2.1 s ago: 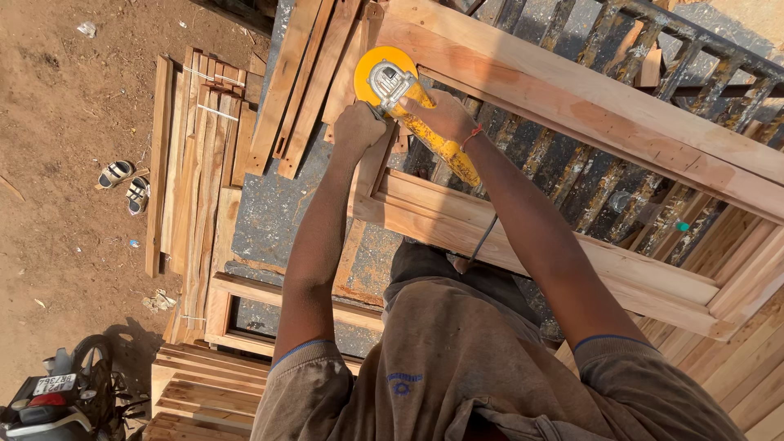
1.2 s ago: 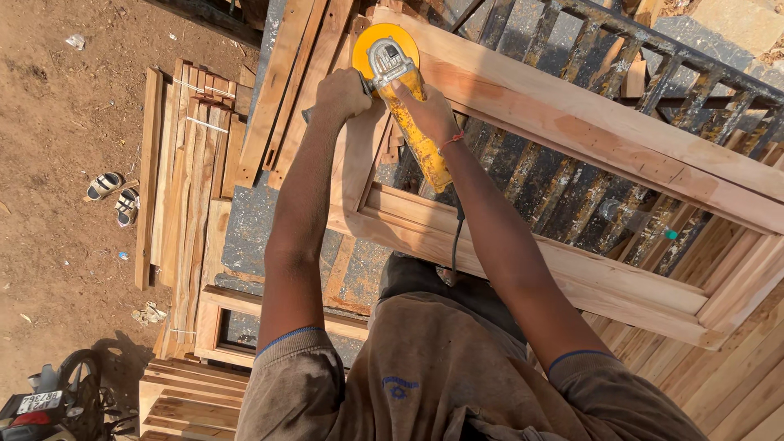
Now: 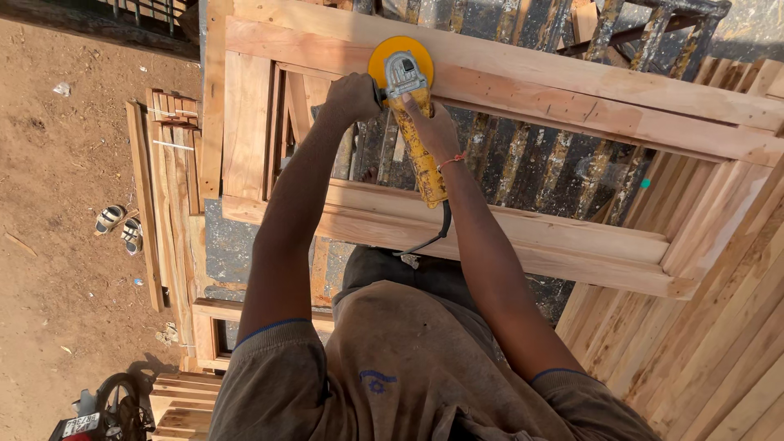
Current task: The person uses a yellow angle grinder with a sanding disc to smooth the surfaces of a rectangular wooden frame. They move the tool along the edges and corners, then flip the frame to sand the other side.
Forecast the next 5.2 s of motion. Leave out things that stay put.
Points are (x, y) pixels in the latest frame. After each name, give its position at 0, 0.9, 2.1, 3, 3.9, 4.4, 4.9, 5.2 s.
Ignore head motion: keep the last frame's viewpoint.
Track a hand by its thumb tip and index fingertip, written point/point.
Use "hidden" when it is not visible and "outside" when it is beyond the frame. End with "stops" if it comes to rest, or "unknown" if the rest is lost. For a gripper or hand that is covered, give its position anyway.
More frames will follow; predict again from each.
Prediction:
yellow angle grinder: (412, 110) (512, 149) (594, 170) (309, 98) (338, 97) (447, 113) (574, 151) (635, 177)
left hand: (376, 110)/(366, 101) (481, 143)/(469, 131) (563, 149)/(562, 147) (281, 105)/(271, 101) (305, 96)/(295, 90) (409, 107)/(402, 99) (529, 135)/(527, 126) (592, 149)/(591, 149)
right hand: (404, 99)/(414, 115) (521, 143)/(510, 150) (603, 170)/(605, 162) (286, 97)/(311, 73) (316, 92)/(350, 70) (437, 109)/(464, 95) (578, 145)/(597, 136) (652, 169)/(658, 161)

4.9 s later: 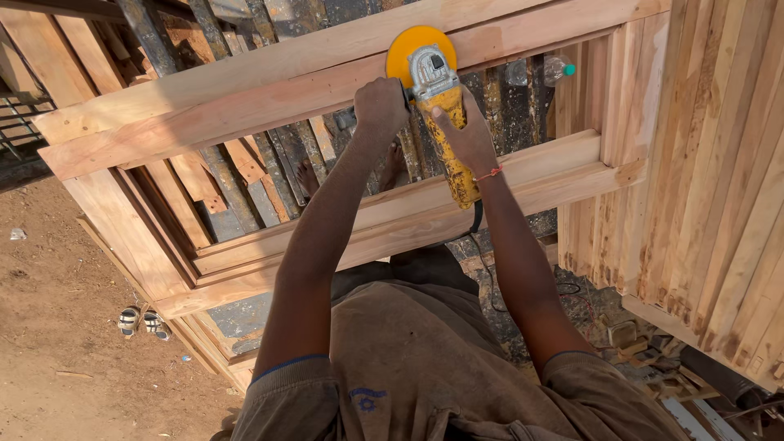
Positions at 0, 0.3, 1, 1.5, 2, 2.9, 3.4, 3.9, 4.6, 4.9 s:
yellow angle grinder: (442, 108) (516, 101) (426, 125) (426, 126) (557, 107) (362, 216) (476, 170) (622, 78) (628, 45) (641, 59)
left hand: (398, 107)/(392, 100) (470, 88)/(469, 88) (394, 121)/(376, 126) (391, 129)/(376, 132) (514, 87)/(511, 87) (340, 223)/(324, 220) (442, 161)/(426, 153) (580, 62)/(577, 51) (580, 30)/(571, 26) (596, 35)/(590, 34)
right hand: (432, 110)/(453, 84) (518, 96)/(528, 78) (426, 132)/(445, 103) (427, 137)/(444, 103) (566, 101)/(575, 84) (355, 257)/(386, 202) (467, 193)/(506, 156) (629, 83)/(662, 68) (648, 42)/(679, 19) (658, 52)/(697, 40)

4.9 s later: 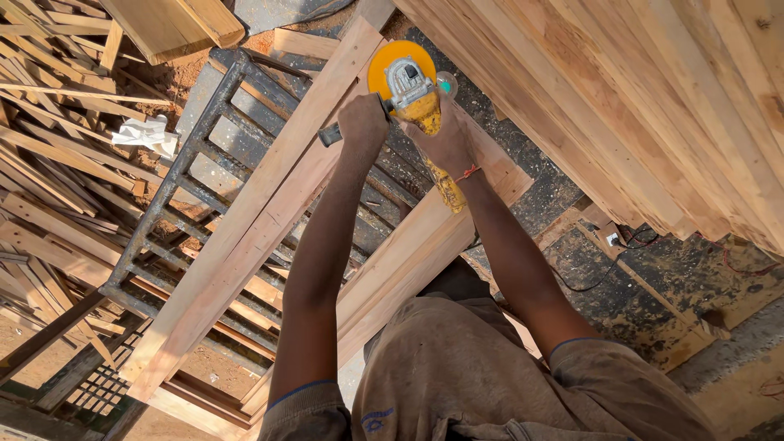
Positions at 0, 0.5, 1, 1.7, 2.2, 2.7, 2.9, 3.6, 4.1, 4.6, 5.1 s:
yellow angle grinder: (419, 113) (413, 120) (402, 133) (423, 137) (417, 140) (464, 200) (481, 215) (420, 157) (426, 168) (491, 231) (460, 180)
left hand: (378, 112)/(376, 112) (377, 120)/(371, 119) (364, 127)/(358, 129) (383, 132)/(380, 131) (375, 133)/(373, 133) (429, 189)/(423, 186) (447, 203)/(440, 200) (384, 144)/(378, 142) (386, 156)/(376, 159) (451, 213)/(447, 213) (429, 162)/(418, 167)
right hand: (404, 123)/(440, 80) (399, 134)/(434, 96) (385, 145)/(419, 107) (403, 150)/(439, 117) (398, 154)/(436, 123) (447, 211)/(485, 183) (465, 226)/(501, 203) (409, 170)/(444, 141) (419, 179)/(452, 151) (484, 241)/(511, 218) (458, 192)/(489, 170)

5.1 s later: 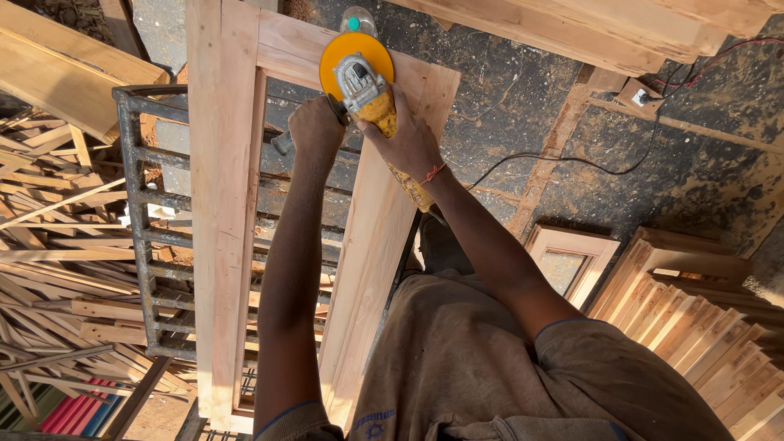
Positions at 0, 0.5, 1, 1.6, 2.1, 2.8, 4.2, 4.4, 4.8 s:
yellow angle grinder: (376, 113) (455, 141) (444, 126) (458, 144) (464, 168) (458, 126) (384, 120) (406, 121) (467, 147)
left hand: (341, 111)/(334, 121) (412, 138)/(408, 139) (403, 130)/(394, 138) (422, 151)/(410, 156) (429, 171)/(418, 171) (423, 126)/(409, 127) (349, 116)/(334, 121) (369, 113)/(358, 121) (432, 140)/(419, 141)
right hand: (364, 126)/(394, 86) (441, 151)/(473, 118) (432, 143)/(458, 101) (449, 159)/(469, 114) (459, 169)/(467, 162) (457, 120)/(458, 128) (376, 114)/(384, 123) (399, 115)/(411, 124) (467, 143)/(464, 147)

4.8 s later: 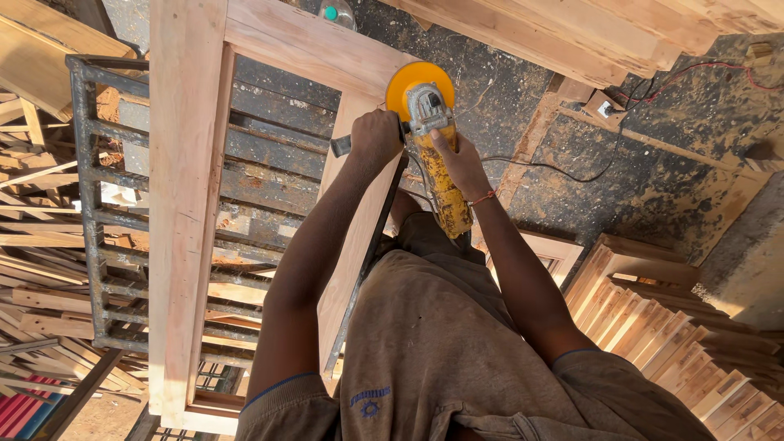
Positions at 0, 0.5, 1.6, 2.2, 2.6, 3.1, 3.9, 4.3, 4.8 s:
yellow angle grinder: (435, 140) (409, 211) (429, 108) (315, 64) (425, 122) (446, 163) (322, 397) (310, 419) (310, 425)
left hand: (401, 131)/(389, 132) (387, 213)/(367, 217) (397, 128)/(390, 128) (288, 92)/(270, 87) (393, 136)/(389, 136) (422, 171)/(420, 171) (334, 399)/(332, 397) (324, 417)/(323, 415) (320, 420)/(318, 419)
right hand: (434, 134)/(432, 139) (402, 214)/(407, 203) (415, 103)/(422, 103) (280, 55)/(305, 65) (413, 117)/(417, 124) (440, 162)/(441, 167) (316, 421)/(315, 400) outside/(311, 425) outside/(311, 433)

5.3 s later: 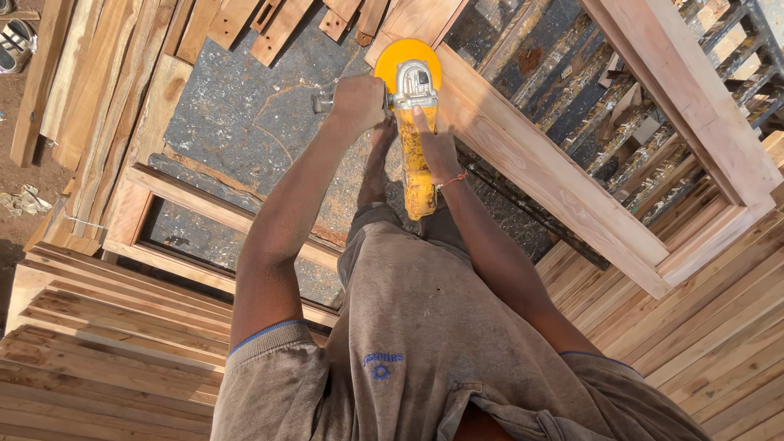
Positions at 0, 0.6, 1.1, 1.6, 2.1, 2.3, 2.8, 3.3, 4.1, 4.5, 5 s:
yellow angle grinder: (415, 123) (434, 148) (499, 205) (492, 211) (389, 135) (420, 140) (425, 105) outside (410, 95) (416, 122) (508, 17)
left hand: (372, 108)/(369, 100) (399, 126)/(395, 117) (480, 180)/(476, 174) (471, 185)/(469, 177) (351, 129)/(335, 122) (383, 136)/(367, 126) (385, 106)/(371, 97) outside (369, 102)/(352, 99) (379, 129)/(362, 127) outside
right hand: (417, 110)/(409, 120) (445, 139)/(434, 146) (518, 206)/(499, 200) (513, 212)/(493, 205) (391, 139)/(394, 135) (426, 145)/(432, 132) (426, 109)/(438, 97) outside (411, 90)/(424, 66) (420, 123)/(432, 96) outside

